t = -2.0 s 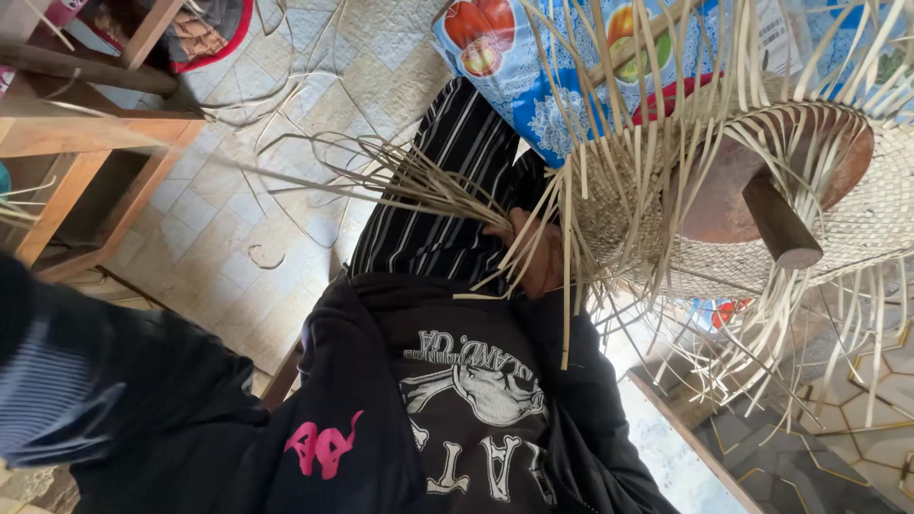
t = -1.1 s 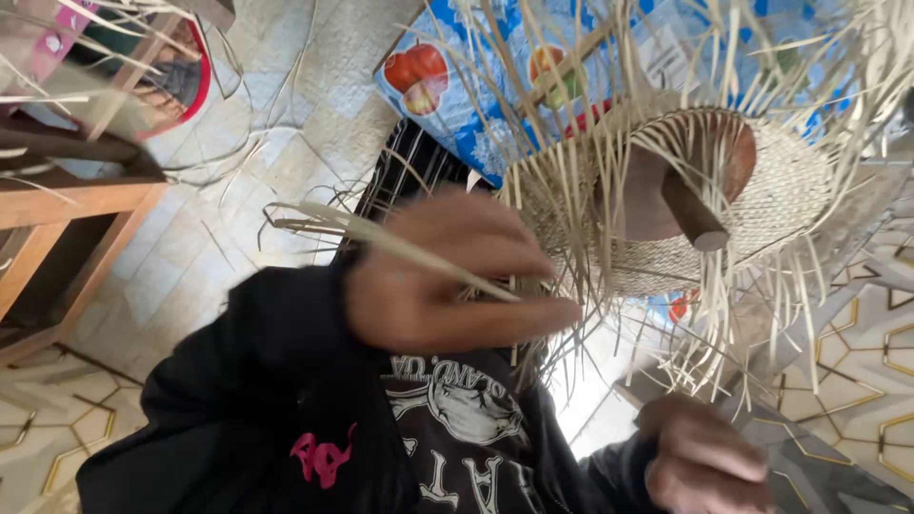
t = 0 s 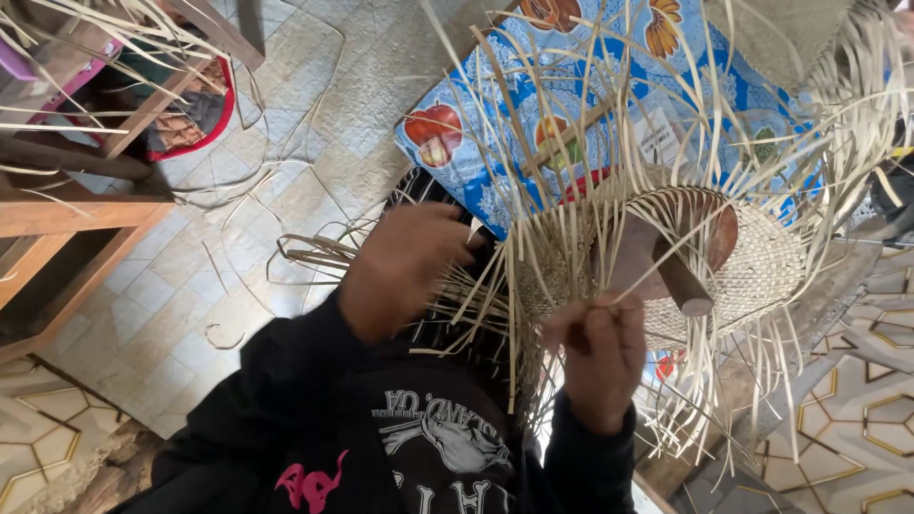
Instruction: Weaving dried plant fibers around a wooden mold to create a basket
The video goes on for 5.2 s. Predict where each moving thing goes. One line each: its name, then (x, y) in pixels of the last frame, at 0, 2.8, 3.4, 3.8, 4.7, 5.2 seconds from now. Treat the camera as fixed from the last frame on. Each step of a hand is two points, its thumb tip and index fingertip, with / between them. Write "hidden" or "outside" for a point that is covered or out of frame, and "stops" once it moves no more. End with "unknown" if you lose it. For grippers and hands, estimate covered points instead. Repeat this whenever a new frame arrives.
single dried fiber strip: (650, 271) (553, 294) (572, 266) (577, 342) (617, 307) (523, 279)
left hand: (450, 252)/(480, 261) (501, 284)/(520, 295) (510, 278)/(524, 299) (535, 333)/(543, 328) (469, 303)/(491, 318) (429, 255)/(429, 267)

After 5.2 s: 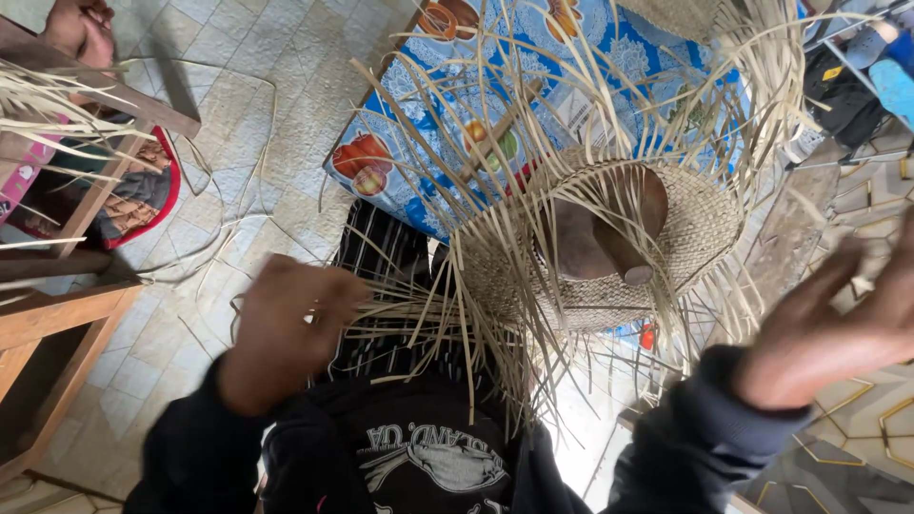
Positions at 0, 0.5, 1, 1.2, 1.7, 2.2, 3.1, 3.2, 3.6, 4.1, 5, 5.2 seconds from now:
single dried fiber strip: (457, 288) (508, 334) (566, 274) (579, 261) (455, 258) (454, 225) (463, 229) (461, 228) (461, 227) (477, 213) stops
left hand: (358, 287)/(363, 298) (498, 353)/(495, 375) (349, 343)/(357, 367) (378, 357)/(386, 368) (380, 281)/(383, 293) (417, 223)/(421, 220) (461, 233)/(462, 227) (459, 233)/(461, 227) (454, 225)/(458, 222) (446, 227)/(456, 235) stops

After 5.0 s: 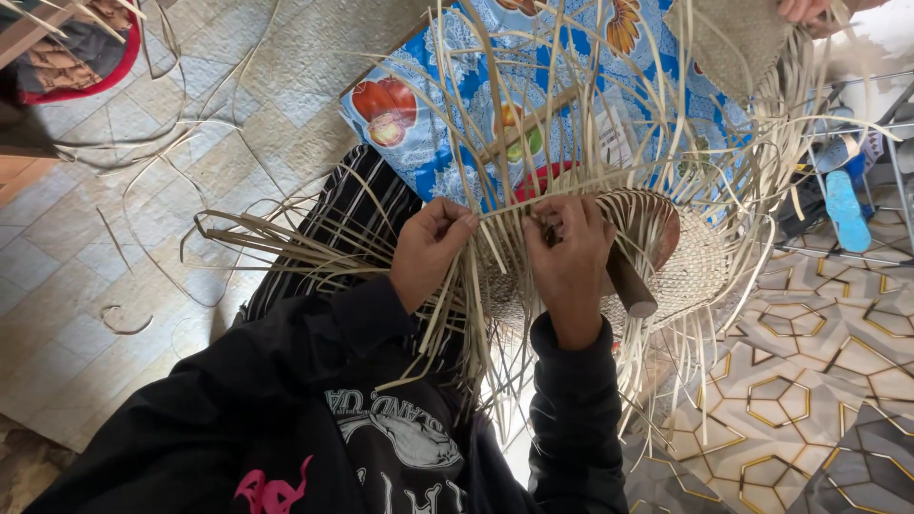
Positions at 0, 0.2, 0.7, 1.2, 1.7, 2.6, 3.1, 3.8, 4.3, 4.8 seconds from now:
left hand: (470, 215)/(471, 231) (470, 213)/(473, 228) (469, 221)/(474, 230) (469, 221)/(482, 219) (476, 205)/(486, 211) (489, 208)/(487, 227) (501, 197)/(482, 228) (517, 190)/(487, 227) (510, 202)/(511, 208) (523, 191)/(490, 233)
right hand: (523, 224)/(540, 216) (521, 235)/(540, 219) (474, 214)/(481, 209) (484, 232)/(477, 220) (488, 232)/(481, 234) (500, 195)/(499, 190) (516, 219)/(501, 209) (528, 230)/(521, 212) (516, 200)/(538, 203) (518, 252)/(525, 255)

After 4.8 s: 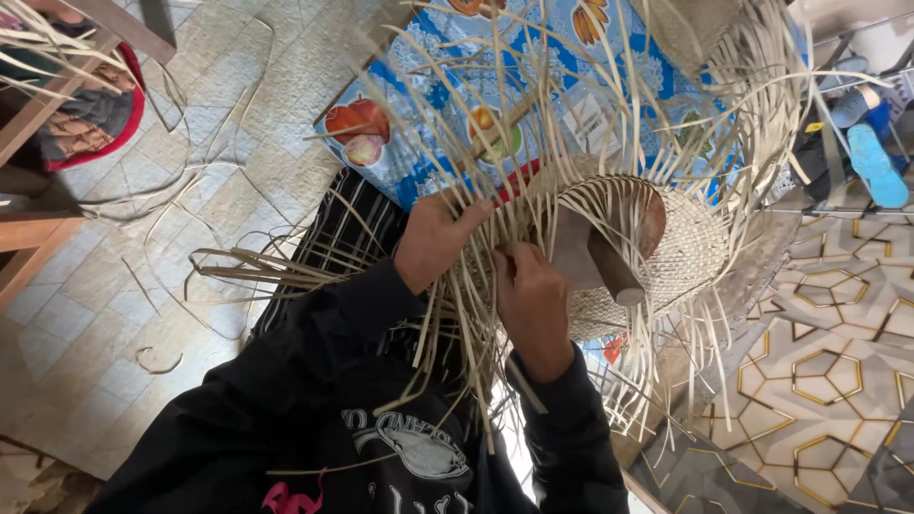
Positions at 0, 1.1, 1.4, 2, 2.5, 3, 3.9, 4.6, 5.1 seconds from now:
left hand: (489, 190)/(463, 236) (506, 196)/(479, 231) (497, 200)/(492, 199) (498, 207)/(483, 193) (551, 374)/(548, 377) (546, 388)/(547, 381) (549, 398)/(536, 388) (559, 437)/(580, 412) (388, 353)/(395, 352)
right hand: (495, 251)/(504, 253) (527, 291)/(524, 294) (569, 349)/(561, 351) (582, 367)/(577, 372) (563, 392)/(560, 390) (560, 393)/(557, 387) (561, 378)/(559, 383) (590, 409)/(604, 388) (586, 332)/(579, 341)

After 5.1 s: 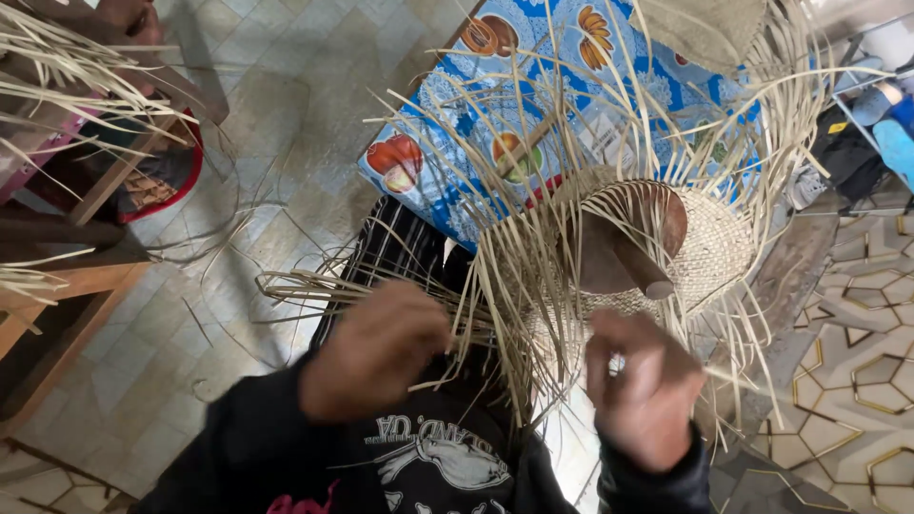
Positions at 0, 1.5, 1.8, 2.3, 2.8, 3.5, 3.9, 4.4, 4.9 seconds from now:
bundle of loose dried fibers: (336, 291) (336, 291) (336, 291) (336, 291) (336, 291) (336, 291) (336, 291) (376, 236) (355, 308)
left hand: (438, 340)/(443, 340) (337, 210)/(307, 189) (484, 244)/(477, 222) (535, 214)/(532, 229) (477, 196)/(483, 199) (580, 201)/(529, 199) (525, 204)/(531, 203) (439, 329)/(454, 281) (427, 330)/(430, 322)
right hand: (617, 319)/(611, 325) (690, 468)/(738, 462) (634, 431)/(705, 407) (505, 312)/(590, 247) (475, 289)/(543, 237) (490, 297)/(540, 244) (570, 269)/(586, 244) (585, 270)/(589, 261) (578, 271)/(582, 264)

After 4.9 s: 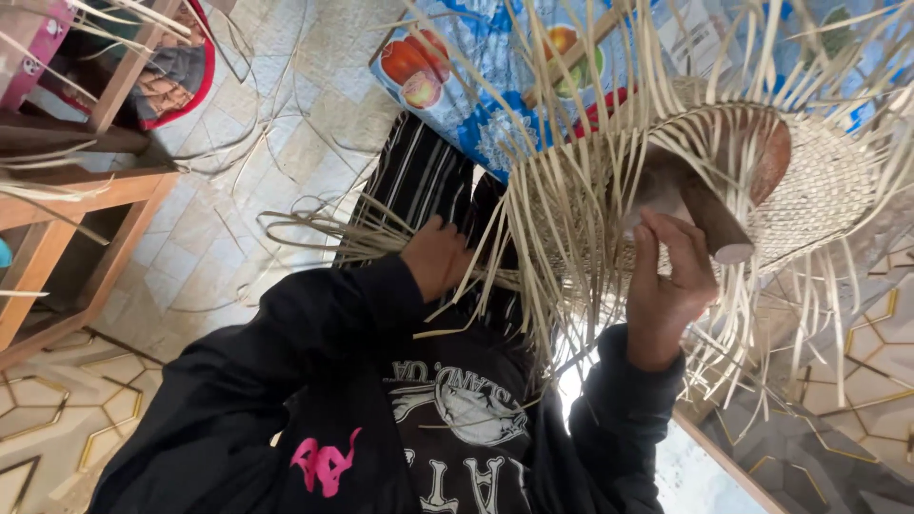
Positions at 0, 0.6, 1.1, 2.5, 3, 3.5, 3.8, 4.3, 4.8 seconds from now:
partly woven fiber basket: (688, 188) (700, 197) (701, 203) (711, 195) (704, 202) (686, 199) (681, 204) stops
bundle of loose dried fibers: (378, 240) (462, 259) stops
left hand: (455, 268)/(459, 259) (543, 188)/(540, 138) (661, 131)/(592, 146) (644, 113)/(594, 117) (644, 127)/(586, 128) (500, 149)/(502, 99) (509, 206)/(517, 122) (513, 167)/(518, 159) (512, 157)/(521, 158)
right hand: (639, 222)/(645, 214) (522, 232)/(661, 140) (506, 240)/(588, 176) (543, 168)/(540, 165) (450, 205)/(443, 204) (432, 219)/(425, 217) (425, 215)/(412, 214) (423, 211)/(412, 204) (538, 157)/(542, 150)

